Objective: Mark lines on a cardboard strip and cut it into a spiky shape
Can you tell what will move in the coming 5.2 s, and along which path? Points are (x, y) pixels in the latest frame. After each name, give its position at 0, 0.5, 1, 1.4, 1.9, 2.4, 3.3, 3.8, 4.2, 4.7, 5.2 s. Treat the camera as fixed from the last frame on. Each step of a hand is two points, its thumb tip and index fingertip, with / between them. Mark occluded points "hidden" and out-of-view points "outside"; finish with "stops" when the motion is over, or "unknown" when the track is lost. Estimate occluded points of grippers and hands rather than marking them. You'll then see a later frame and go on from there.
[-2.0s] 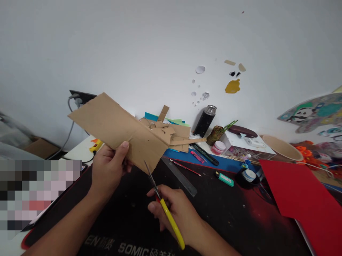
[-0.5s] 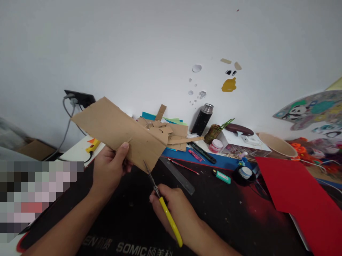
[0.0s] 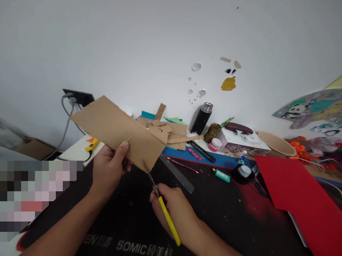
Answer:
right hand: (153, 198)/(152, 205) (145, 200)/(149, 204) (136, 215)/(146, 200) (133, 225)/(144, 199) (141, 203)/(148, 203) (149, 196)/(158, 206) (144, 201)/(149, 204) (135, 218)/(146, 200) (142, 204)/(148, 200) stops

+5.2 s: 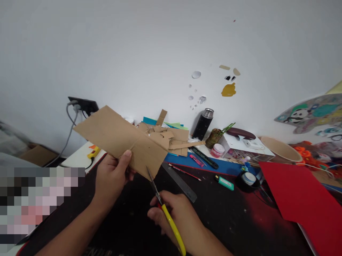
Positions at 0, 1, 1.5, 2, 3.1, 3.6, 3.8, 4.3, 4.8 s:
right hand: (144, 212)/(150, 210) (154, 204)/(161, 213) (148, 209)/(155, 212) (139, 231)/(152, 210) (135, 252)/(148, 213) (136, 233)/(150, 212) (136, 235)/(150, 211) (140, 219)/(149, 210) (145, 210)/(154, 213)

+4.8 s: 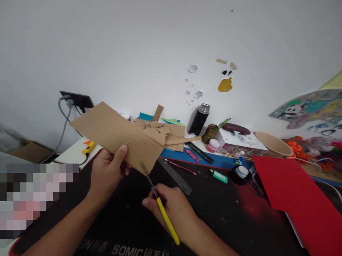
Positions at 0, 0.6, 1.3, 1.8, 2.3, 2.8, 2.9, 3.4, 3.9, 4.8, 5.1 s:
right hand: (141, 203)/(150, 206) (148, 200)/(157, 206) (148, 201)/(154, 209) (131, 239)/(144, 206) (133, 230)/(144, 204) (138, 211)/(145, 205) (139, 208)/(146, 204) (147, 198)/(154, 206) (152, 195)/(158, 205) (143, 207)/(151, 209) (131, 243)/(146, 206)

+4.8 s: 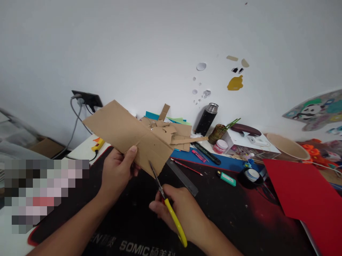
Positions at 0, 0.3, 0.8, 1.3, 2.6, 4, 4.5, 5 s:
right hand: (149, 205)/(157, 208) (138, 241)/(152, 205) (146, 211)/(154, 209) (149, 204)/(156, 207) (155, 198)/(159, 208) (143, 215)/(151, 206) (142, 219)/(149, 204) (143, 207)/(149, 205)

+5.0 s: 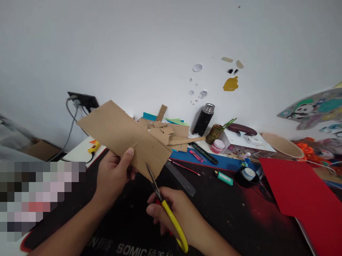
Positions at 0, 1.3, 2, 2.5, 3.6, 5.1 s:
left hand: (133, 148)/(129, 159) (137, 150)/(132, 163) stops
right hand: (141, 209)/(147, 206) (146, 200)/(153, 206) (152, 197)/(160, 207) (156, 198)/(162, 207) (144, 216)/(153, 208) (148, 202)/(155, 206)

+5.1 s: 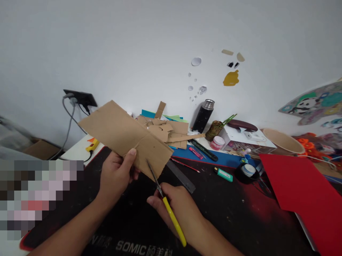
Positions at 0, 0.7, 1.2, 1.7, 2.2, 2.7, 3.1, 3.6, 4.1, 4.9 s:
right hand: (147, 200)/(154, 204) (154, 196)/(160, 205) (154, 196)/(158, 204) (137, 229)/(149, 203) (142, 209)/(150, 203) (142, 211)/(150, 202) (145, 204)/(154, 206) (150, 197)/(158, 205) (154, 196)/(160, 206) (135, 226)/(148, 204)

